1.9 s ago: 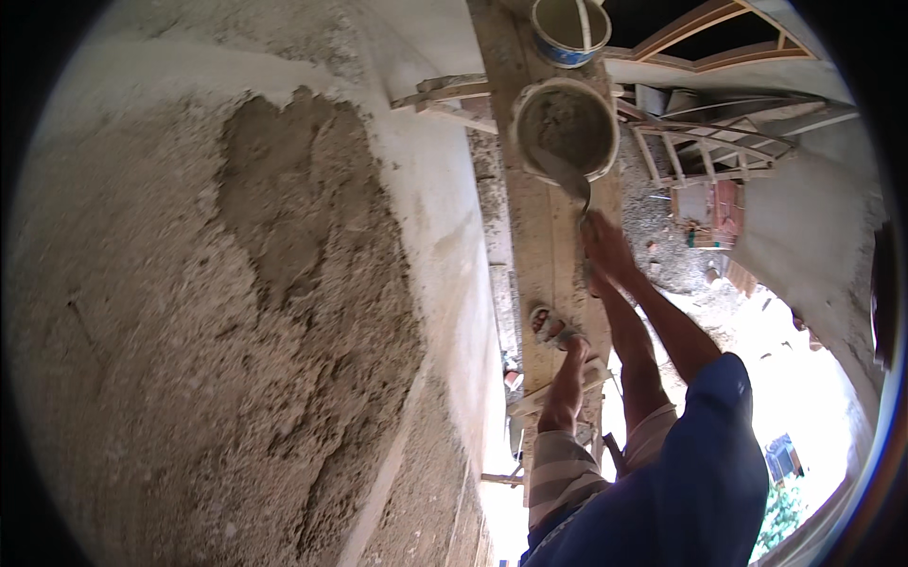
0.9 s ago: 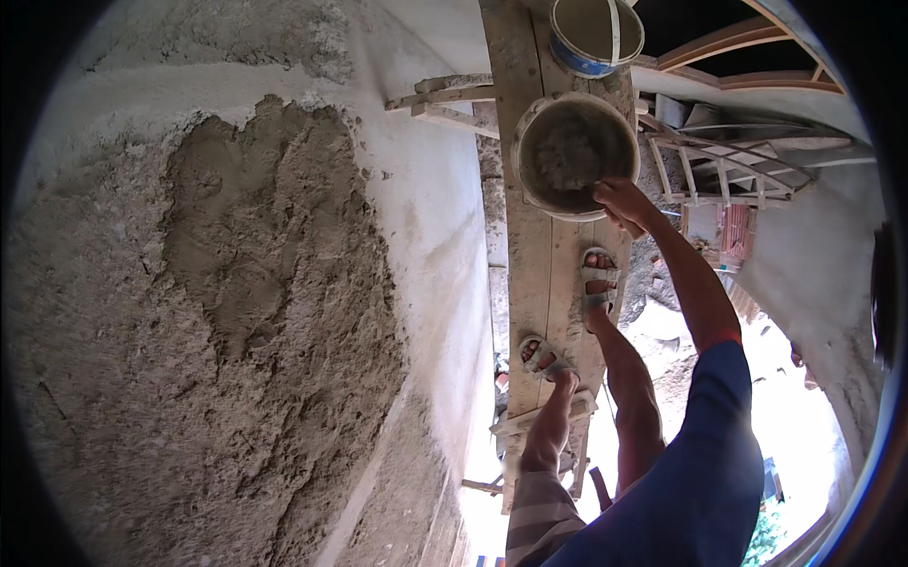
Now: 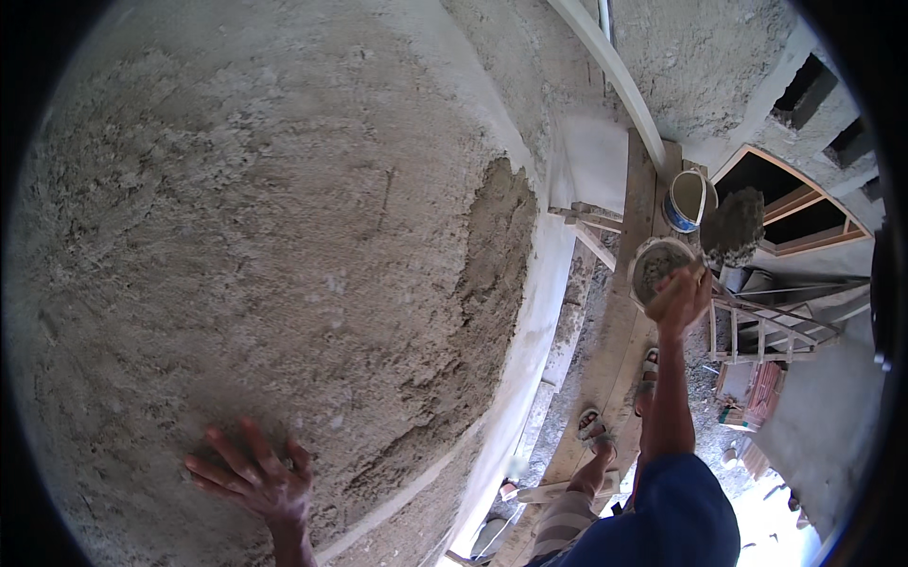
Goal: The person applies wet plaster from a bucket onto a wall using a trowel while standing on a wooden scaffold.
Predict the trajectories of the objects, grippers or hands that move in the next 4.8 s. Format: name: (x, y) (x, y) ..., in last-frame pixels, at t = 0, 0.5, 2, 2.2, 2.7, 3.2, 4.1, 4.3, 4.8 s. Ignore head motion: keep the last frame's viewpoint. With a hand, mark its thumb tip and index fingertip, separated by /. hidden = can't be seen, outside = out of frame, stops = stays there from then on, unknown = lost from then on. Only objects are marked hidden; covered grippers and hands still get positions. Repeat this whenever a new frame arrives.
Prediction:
metal trowel with wooden handle: (725, 241) (458, 200) (673, 195) (511, 179) (531, 192) (495, 225) (623, 238) (509, 270) (677, 277)
left hand: (285, 441)/(239, 415) (286, 440)/(241, 416) (289, 447)/(240, 425) (287, 448)/(232, 426) (281, 442)/(218, 425) (283, 446)/(232, 424) (283, 448)/(230, 425) (279, 444)/(227, 421) (412, 446)/(363, 431)
right hand: (682, 273)/(682, 269) (455, 284)/(466, 256) (621, 217)/(627, 207) (516, 225)/(528, 209) (516, 230)/(520, 223) (483, 276)/(488, 263) (576, 266)/(578, 259) (499, 328)/(506, 308) (690, 311)/(690, 304)

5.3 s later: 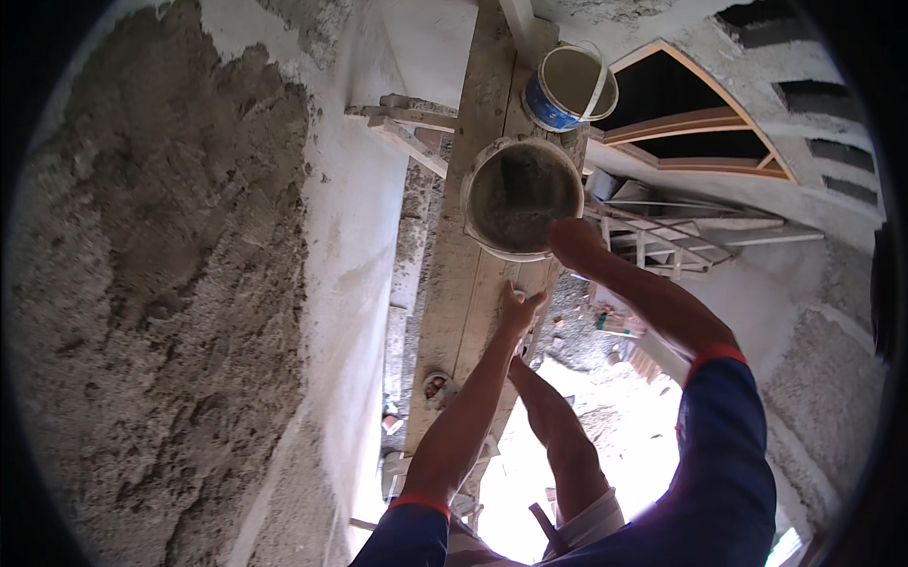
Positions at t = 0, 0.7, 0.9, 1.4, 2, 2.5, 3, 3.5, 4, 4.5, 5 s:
metal trowel with wooden handle: (528, 201) (549, 205) (552, 217) (503, 284) (502, 319) (618, 391) (168, 444) (377, 477) (393, 439) (390, 520) (310, 523)
beige bucket of wet plaster: (524, 197) (521, 211) (513, 248) (492, 276) (465, 313) (370, 459) (348, 545) outside outside outside outside
left hand: (543, 292)/(508, 280) (518, 249)/(500, 238) (498, 279)/(481, 260) (483, 309)/(469, 291) (455, 331)/(440, 315) (382, 464)/(370, 446) (369, 538)/(358, 522) (375, 541)/(349, 512) (368, 566)/(323, 527) outside/(354, 545) outside/(364, 555)
right hand: (560, 242)/(560, 236) (592, 241)/(588, 227) (574, 253)/(577, 247) (527, 313)/(528, 301) (529, 352)/(525, 347) (459, 475)/(486, 422) (259, 538)/(245, 502) (478, 494)/(455, 478) (476, 448)/(466, 425) (431, 528)/(425, 493) (334, 534)/(298, 502)

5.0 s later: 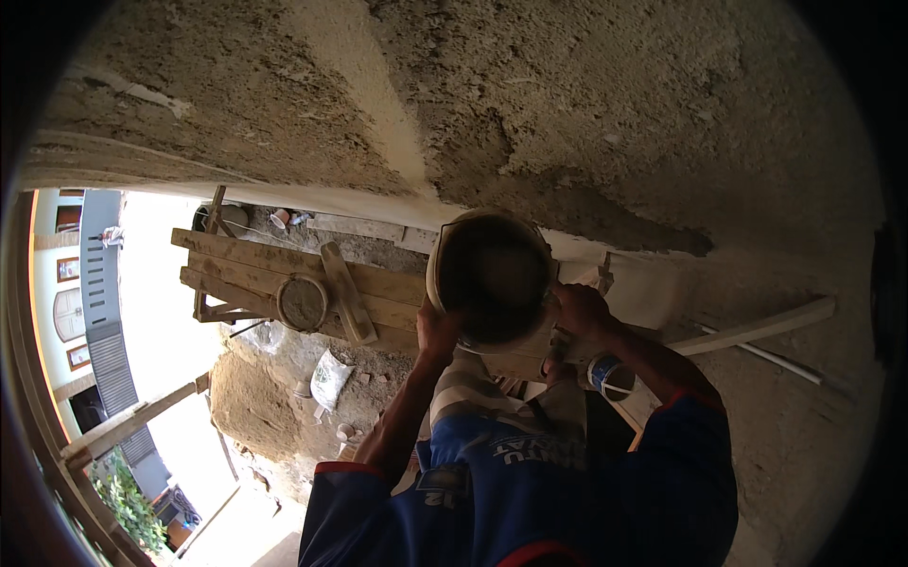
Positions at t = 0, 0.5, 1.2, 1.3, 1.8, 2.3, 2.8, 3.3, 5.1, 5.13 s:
metal trowel with wooden handle: (514, 278) (486, 396) (568, 289) (567, 307) (600, 330) (588, 320) (561, 409) (632, 208) (520, 380) (520, 360)
beige bucket of wet plaster: (491, 279) (435, 332) (492, 366) (512, 356) (602, 325) (573, 330) (493, 385) (494, 410) (451, 418) (450, 421)
left hand: (459, 313)/(450, 292) (440, 379)/(428, 368) (486, 414)/(464, 396) (503, 405)/(479, 383) (573, 367)/(549, 339) (552, 378)/(527, 352) (496, 432)/(471, 420) (496, 452)/(470, 439) (464, 464)/(432, 451) (463, 466)/(431, 454)
right hand: (549, 310)/(552, 290) (563, 366)/(539, 345) (631, 288)/(613, 267) (622, 295)/(606, 283) (628, 345)/(617, 326) (630, 329)/(622, 308) (627, 381)/(608, 365) (692, 234)/(675, 204) (603, 361)/(581, 333) (597, 341)/(578, 314)

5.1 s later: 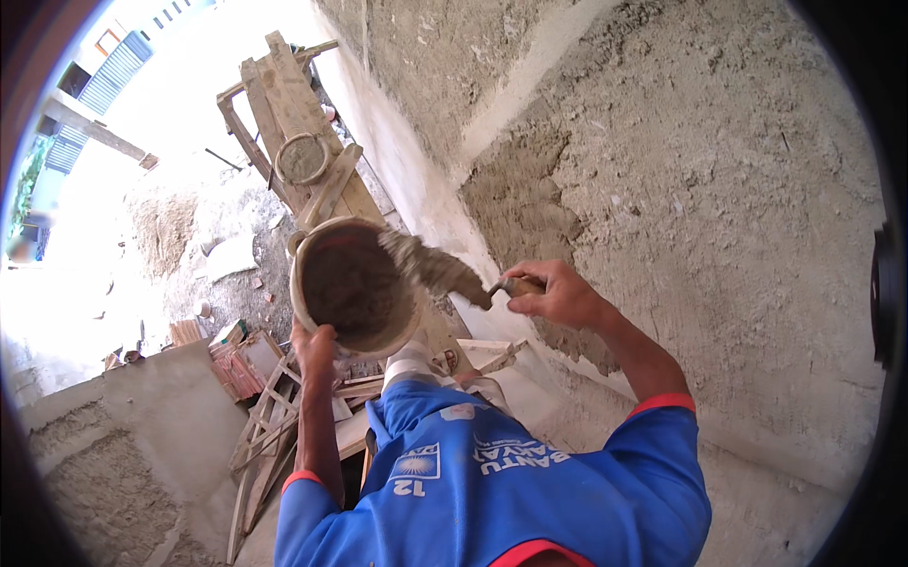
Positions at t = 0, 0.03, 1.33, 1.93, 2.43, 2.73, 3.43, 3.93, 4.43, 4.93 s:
metal trowel with wooden handle: (450, 274) (460, 262) (456, 287) (415, 267) (637, 152) (489, 262) (517, 253) (460, 290) (467, 254) (470, 220)
beige bucket of wet plaster: (355, 286) (352, 289) (468, 265) (386, 264) (352, 286) (402, 275) (476, 267) (470, 258) (442, 253) (369, 277)
left hand: (329, 330)/(312, 302) (325, 332)/(309, 304) (421, 287)/(412, 246) (346, 302)/(336, 271) (318, 322)/(310, 293) (358, 302)/(350, 266) (425, 279)/(419, 240) (426, 280)/(416, 238) (395, 283)/(388, 246) (332, 314)/(321, 281)
right hand: (519, 302)/(514, 278) (524, 287)/(520, 268) (495, 324)/(495, 301) (507, 306)/(502, 272) (651, 180)/(649, 160) (544, 296)/(532, 269) (556, 300)/(548, 281) (485, 326)/(492, 308) (510, 304)/(514, 276) (558, 250)/(547, 230)

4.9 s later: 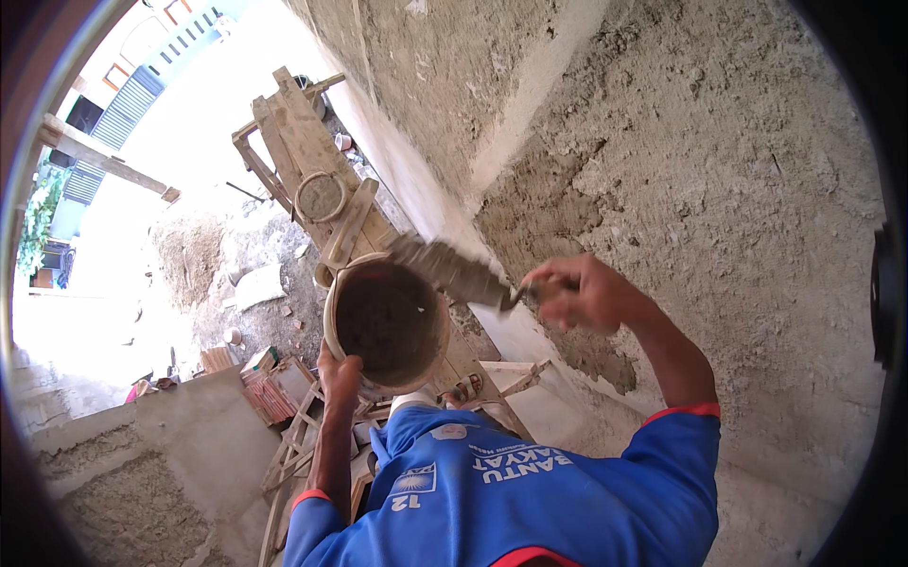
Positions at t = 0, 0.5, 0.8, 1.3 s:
metal trowel with wooden handle: (465, 278) (529, 283) (508, 302) (481, 342)
beige bucket of wet plaster: (386, 322) (432, 320) (483, 316) (497, 329)
left hand: (354, 357)/(343, 327) (394, 347)/(384, 314) (438, 333)/(431, 288) (452, 346)/(443, 302)
right hand: (546, 302)/(538, 280) (593, 318)/(586, 292) (546, 326)/(543, 310) (509, 377)/(509, 349)

